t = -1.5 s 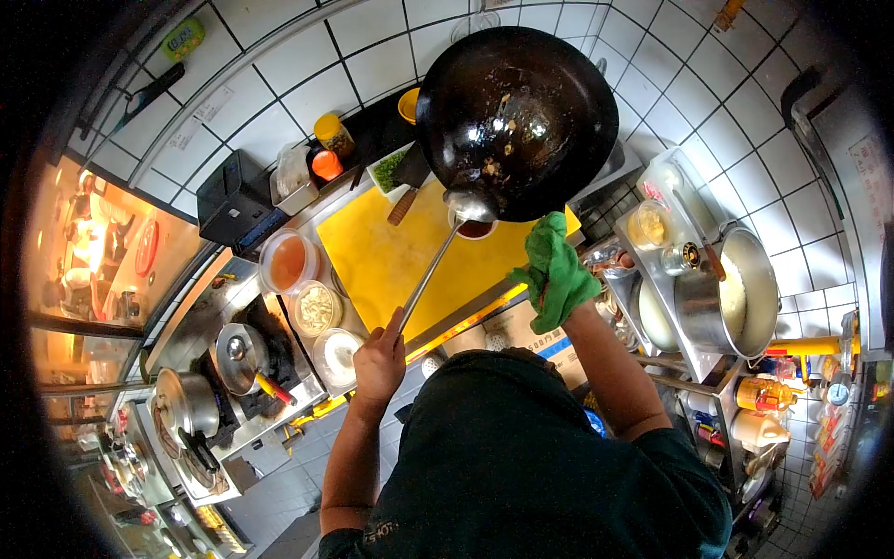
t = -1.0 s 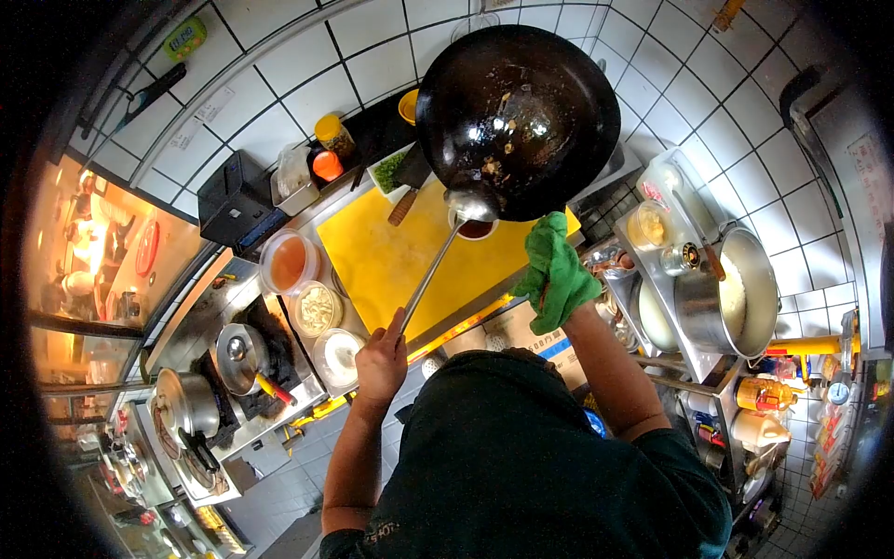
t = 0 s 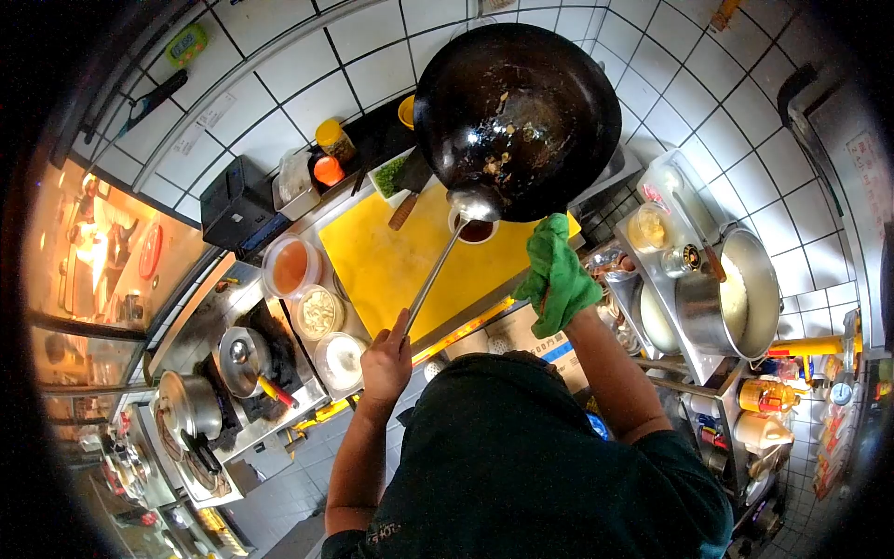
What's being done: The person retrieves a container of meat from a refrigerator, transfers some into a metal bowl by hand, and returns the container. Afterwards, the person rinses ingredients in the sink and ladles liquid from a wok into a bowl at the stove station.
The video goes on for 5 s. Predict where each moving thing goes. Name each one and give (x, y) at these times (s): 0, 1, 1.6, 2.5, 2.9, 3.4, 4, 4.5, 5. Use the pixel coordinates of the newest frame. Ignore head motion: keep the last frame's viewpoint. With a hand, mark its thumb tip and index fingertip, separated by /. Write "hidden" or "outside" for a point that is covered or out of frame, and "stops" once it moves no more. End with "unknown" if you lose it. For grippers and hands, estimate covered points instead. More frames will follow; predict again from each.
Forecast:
long steel ladle: (443, 259) (447, 258) (450, 250) (425, 259) (435, 237) (465, 241) (471, 208) (481, 210) (496, 195)
left hand: (406, 340)/(405, 311) (413, 339)/(411, 310) (415, 331)/(412, 302) (381, 339)/(384, 309) (399, 320)/(399, 287) (425, 329)/(423, 297) (442, 295)/(443, 259) (448, 284)/(453, 250) (447, 273)/(455, 242)

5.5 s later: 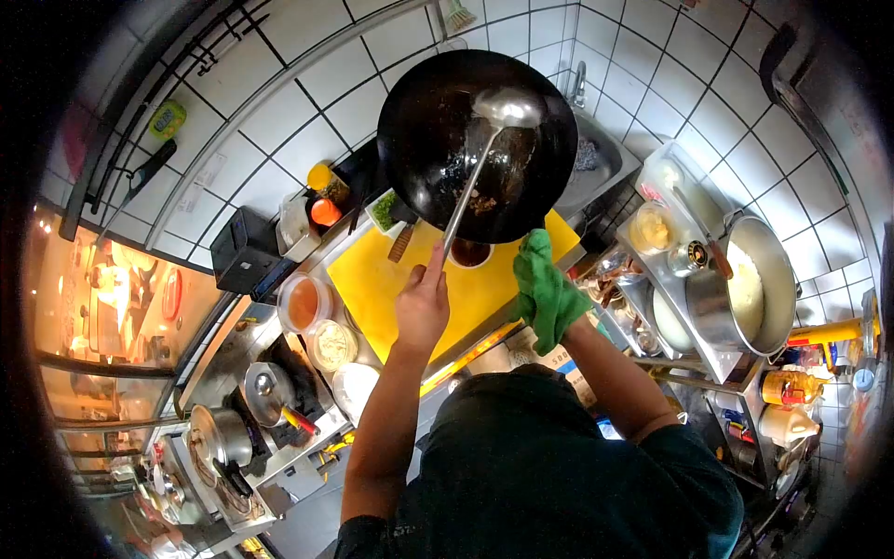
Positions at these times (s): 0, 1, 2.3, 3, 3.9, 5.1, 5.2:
black wok: (478, 147) (484, 150) (466, 142) (468, 117) (455, 102) (455, 154) (456, 155)
long steel ladle: (471, 184) (437, 255) (429, 256) (413, 275) (422, 271) (434, 277) (430, 273)
green cloth: (548, 292) (558, 289) (546, 289) (561, 280) (566, 268) (555, 292) (553, 295)
left hand: (439, 282)/(438, 249) (420, 318)/(420, 284) (432, 345)/(416, 318) (417, 386)/(396, 356) (431, 389)/(409, 359) (435, 383)/(415, 354) (430, 381)/(410, 351)
right hand: (540, 265)/(529, 263) (534, 289)/(535, 264) (541, 269)/(531, 257) (550, 267)/(541, 247) (556, 252)/(545, 231) (554, 271)/(539, 260) (550, 274)/(536, 264)

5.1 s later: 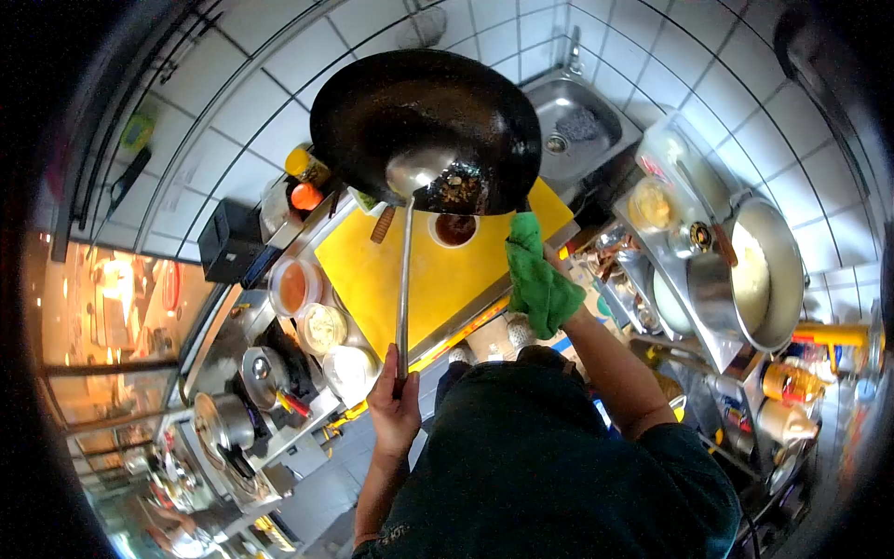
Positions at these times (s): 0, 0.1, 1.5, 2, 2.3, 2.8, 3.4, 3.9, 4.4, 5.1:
black wok: (426, 131) (428, 133) (692, 510) (701, 502) (700, 500) (681, 510) (620, 329) (677, 109) (682, 67) (663, 50)
long steel ladle: (407, 266) (404, 262) (649, 527) (637, 498) (649, 508) (612, 476) (475, 274) (527, 140) (584, 140) (553, 112)
green cloth: (539, 278) (536, 282) (596, 524) (612, 518) (610, 517) (587, 530) (575, 463) (650, 298) (685, 254) (655, 202)
steel wool scourer: (577, 126) (577, 126) (577, 126) (577, 126) (577, 126) (577, 126) (577, 126) (577, 126) (603, 116) (564, 81)
left hand: (410, 376)/(389, 347) (405, 374)/(384, 344) (591, 485)/(614, 485) (582, 459)/(604, 463) (593, 468)/(615, 472) (549, 448)/(567, 437) (468, 332)/(478, 299) (536, 192)/(537, 183) (586, 162)/(585, 161) (552, 156)/(554, 154)
right hand: (537, 256)/(522, 243) (533, 259)/(519, 247) (608, 532)/(613, 528) (629, 525)/(638, 521) (635, 526)/(637, 522) (609, 542)/(610, 535) (574, 465)/(576, 457) (647, 277)/(648, 272) (684, 206)/(683, 206) (608, 163)/(627, 161)

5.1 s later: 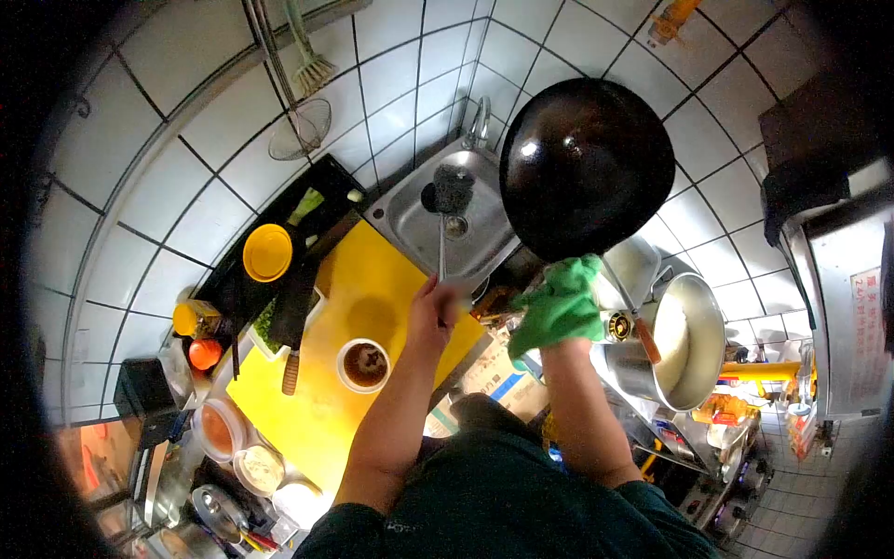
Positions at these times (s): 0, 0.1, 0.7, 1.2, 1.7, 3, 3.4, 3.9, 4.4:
black wok: (587, 168) (577, 166) (446, 217) (444, 220) (444, 220) hidden hidden hidden hidden
green cloth: (560, 307) (535, 284) (519, 267) (451, 343) (431, 340) (431, 340) hidden hidden hidden
steel pressure cooker pot: hidden hidden hidden hidden hidden hidden (298, 496) (301, 518) outside
left hand: (444, 283)/(445, 274) (433, 298)/(428, 281) (449, 271)/(453, 268) (361, 368)/(342, 359) (357, 406)/(338, 405) (441, 555)/(439, 555) (371, 530)/(364, 534) (328, 511)/(325, 510) (398, 544)/(400, 545)
right hand: (509, 301)/(530, 285) (512, 275)/(528, 258) (501, 255)/(492, 252) (457, 346)/(449, 328) (438, 291)/(434, 263) outside (328, 497)/(330, 491) (306, 502)/(311, 503) (311, 494)/(315, 495)

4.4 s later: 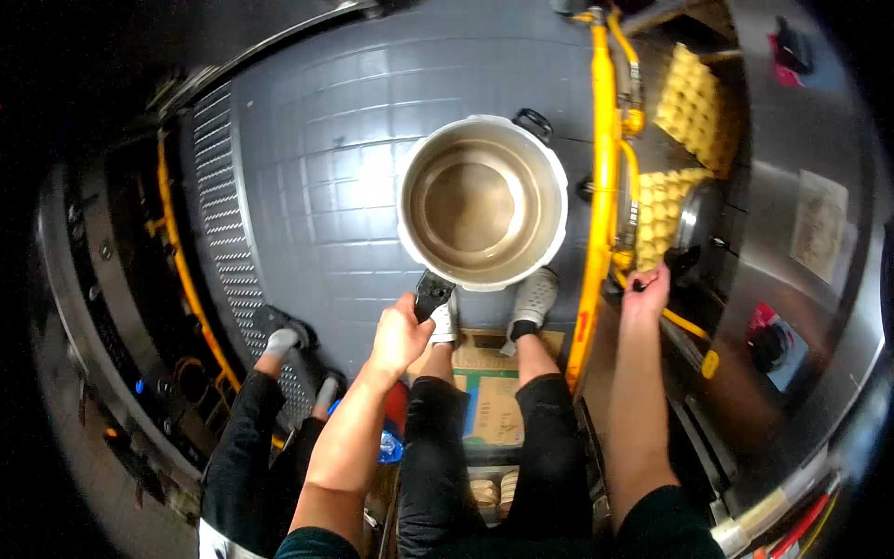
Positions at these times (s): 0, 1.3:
steel pressure cooker pot: (482, 203) (271, 122)
left hand: (428, 319)/(418, 309) (405, 426)/(382, 403)
right hand: (662, 261)/(657, 274) (566, 314)/(594, 313)

